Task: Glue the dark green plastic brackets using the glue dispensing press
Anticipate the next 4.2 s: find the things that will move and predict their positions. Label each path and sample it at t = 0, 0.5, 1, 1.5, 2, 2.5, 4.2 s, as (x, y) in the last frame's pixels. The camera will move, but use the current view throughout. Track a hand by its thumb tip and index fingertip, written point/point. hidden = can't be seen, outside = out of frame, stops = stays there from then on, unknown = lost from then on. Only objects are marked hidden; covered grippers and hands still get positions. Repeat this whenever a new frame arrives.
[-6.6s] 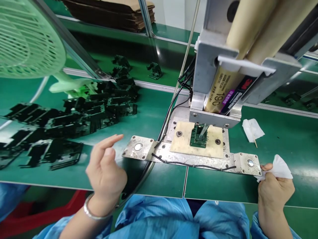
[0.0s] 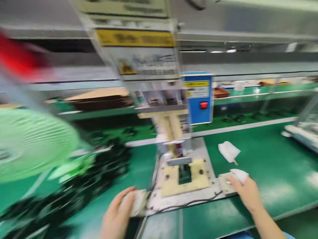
white wiping tissue: (240, 175) (242, 175) (244, 175) (244, 176) (244, 177) (244, 177) (239, 224)
dark green plastic bracket: (185, 173) (185, 173) (185, 173) (185, 173) (185, 173) (185, 173) outside

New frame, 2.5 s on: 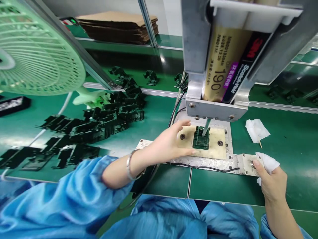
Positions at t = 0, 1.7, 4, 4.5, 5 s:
white wiping tissue: (268, 163) (271, 223) hidden (267, 175) (273, 185)
dark green plastic bracket: (201, 138) (195, 231) hidden hidden hidden
left hand: (195, 150)/(189, 123) outside/(189, 212) unknown
right hand: (253, 160)/(257, 156) (245, 221)/(246, 212) unknown

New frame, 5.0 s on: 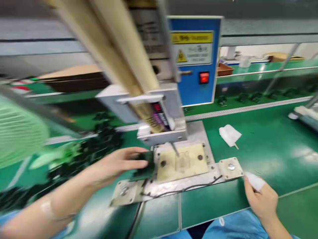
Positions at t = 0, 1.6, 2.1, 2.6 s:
white wiping tissue: (255, 181) (232, 152) (233, 151) (243, 160)
dark green plastic bracket: (144, 165) hidden hidden (183, 159)
right hand: (246, 179)/(243, 175) (218, 154)/(224, 152) (220, 154)/(226, 152) (230, 161)/(233, 156)

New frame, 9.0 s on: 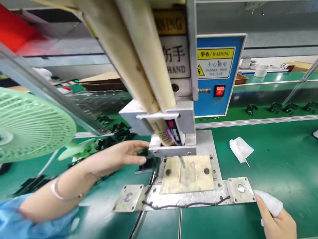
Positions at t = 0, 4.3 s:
white wiping tissue: (269, 202) (262, 186)
dark green plastic bracket: (148, 161) (189, 172)
left hand: (153, 159)/(156, 147) (133, 191)/(139, 183)
right hand: (256, 198)/(255, 196) (246, 180)/(252, 179)

